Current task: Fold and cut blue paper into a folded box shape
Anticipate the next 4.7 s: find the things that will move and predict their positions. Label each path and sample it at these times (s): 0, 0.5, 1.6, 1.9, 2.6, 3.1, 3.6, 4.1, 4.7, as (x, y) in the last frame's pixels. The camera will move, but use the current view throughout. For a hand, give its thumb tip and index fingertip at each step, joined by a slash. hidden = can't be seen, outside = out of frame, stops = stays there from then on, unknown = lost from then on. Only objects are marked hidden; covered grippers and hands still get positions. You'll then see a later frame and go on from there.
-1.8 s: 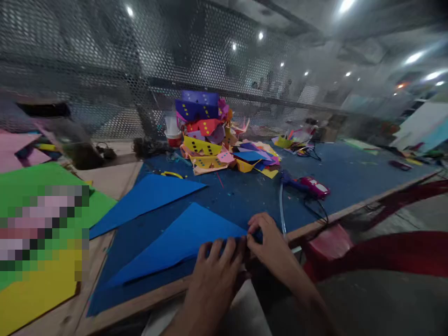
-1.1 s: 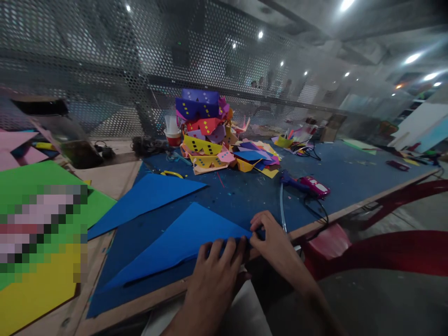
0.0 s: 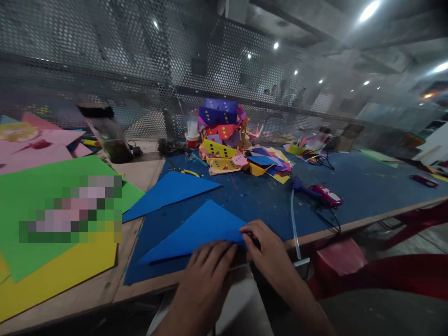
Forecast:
left hand: (227, 265)/(235, 247) (167, 257)/(171, 255) (157, 264)/(156, 262) (158, 262)/(154, 263) (161, 259)/(155, 262) (161, 259)/(152, 264) (160, 256)/(151, 266) (159, 258)/(150, 265) (164, 258)/(152, 265)
right hand: (247, 234)/(239, 233) (205, 251)/(201, 247) (198, 253)/(197, 253) (199, 252)/(197, 252) (198, 252)/(198, 252) (199, 251)/(199, 253) (201, 250)/(200, 251) (191, 254)/(190, 252) (185, 253)/(186, 252)

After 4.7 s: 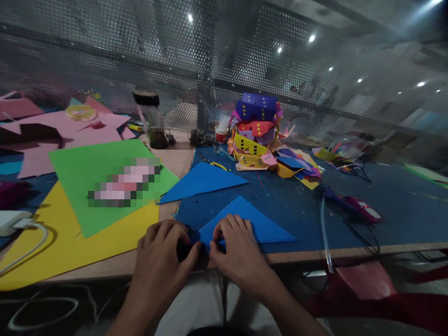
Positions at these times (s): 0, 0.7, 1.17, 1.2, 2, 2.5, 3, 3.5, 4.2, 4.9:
left hand: (197, 241)/(187, 245) (198, 239)/(191, 234) (194, 240)/(190, 234) (194, 240)/(190, 234) (191, 240)/(189, 232) (182, 243)/(186, 234) (185, 242)/(187, 231) (180, 244)/(186, 232) (201, 237)/(188, 231) (201, 237)/(187, 231)
right hand: (215, 241)/(216, 240) (219, 242)/(217, 240) (227, 245)/(219, 240) (227, 244)/(219, 240) (246, 243)/(237, 239) (247, 243)/(238, 239) (247, 243)/(238, 239) (247, 242)/(238, 240) (232, 241)/(230, 236) (258, 244)/(248, 239)

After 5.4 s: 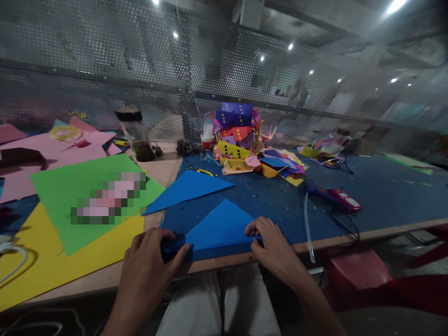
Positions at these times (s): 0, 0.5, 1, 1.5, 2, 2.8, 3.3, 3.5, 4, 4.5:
left hand: (187, 242)/(173, 239) (186, 243)/(174, 238) (215, 266)/(222, 253) (218, 258)/(222, 249) (211, 257)/(220, 252) (213, 249)/(215, 257) (202, 257)/(203, 257) (193, 263)/(198, 260) (202, 254)/(202, 260) (183, 263)/(190, 262)
right hand: (259, 241)/(248, 237) (284, 234)/(272, 227) (243, 261)/(240, 246) (245, 251)/(241, 248) (247, 253)/(241, 254) (241, 250)/(240, 252) (234, 250)/(236, 255) (235, 252)/(235, 256) (221, 252)/(220, 256) (219, 252)/(221, 256)

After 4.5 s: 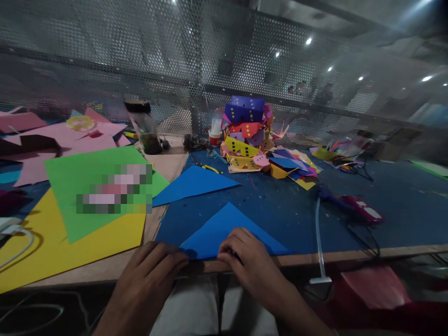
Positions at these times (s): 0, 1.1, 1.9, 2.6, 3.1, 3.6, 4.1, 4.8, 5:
left hand: (180, 263)/(187, 262) (179, 261)/(176, 260) (173, 255)/(170, 258) (203, 252)/(212, 254) (213, 251)/(222, 255) (217, 248)/(222, 255) (224, 248)/(228, 253) (233, 246)/(236, 252) (234, 246)/(237, 252)
right hand: (219, 255)/(220, 259) (218, 253)/(219, 256) (220, 254)/(220, 257) (227, 258)/(223, 254) (237, 251)/(233, 253) (247, 251)/(244, 254) (255, 254)/(253, 254) (263, 253)/(261, 255) (261, 248)/(259, 252)

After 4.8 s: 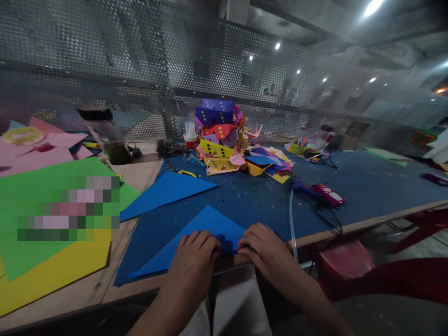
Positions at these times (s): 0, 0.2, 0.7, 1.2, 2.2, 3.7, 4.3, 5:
left hand: (213, 249)/(217, 254) (214, 248)/(218, 254) (219, 246)/(223, 253) (219, 246)/(222, 253) (219, 245)/(221, 252) (216, 249)/(221, 253) (203, 249)/(204, 253) (187, 254)/(188, 261)
right hand: (242, 250)/(239, 252) (240, 246)/(238, 249) (250, 244)/(248, 249) (258, 244)/(257, 249) (263, 239)/(263, 243) (239, 246)/(240, 248) (238, 242)/(241, 245) (238, 243)/(242, 242)

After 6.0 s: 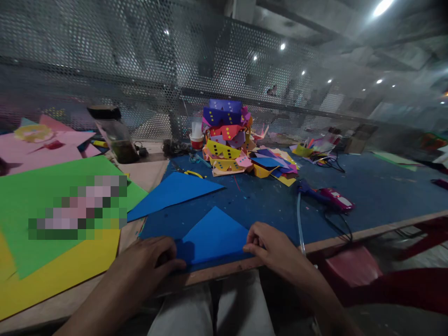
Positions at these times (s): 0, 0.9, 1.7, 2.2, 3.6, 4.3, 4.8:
scissors with red and yellow handles: (189, 172) (189, 172) (189, 172) (189, 172) hidden (189, 132) (244, 141)
left hand: (181, 258)/(173, 264) (169, 261)/(153, 264) (218, 284)/(229, 261) (217, 283)/(229, 261) (225, 272)/(231, 256) (226, 273)/(230, 255) (223, 278)/(230, 253)

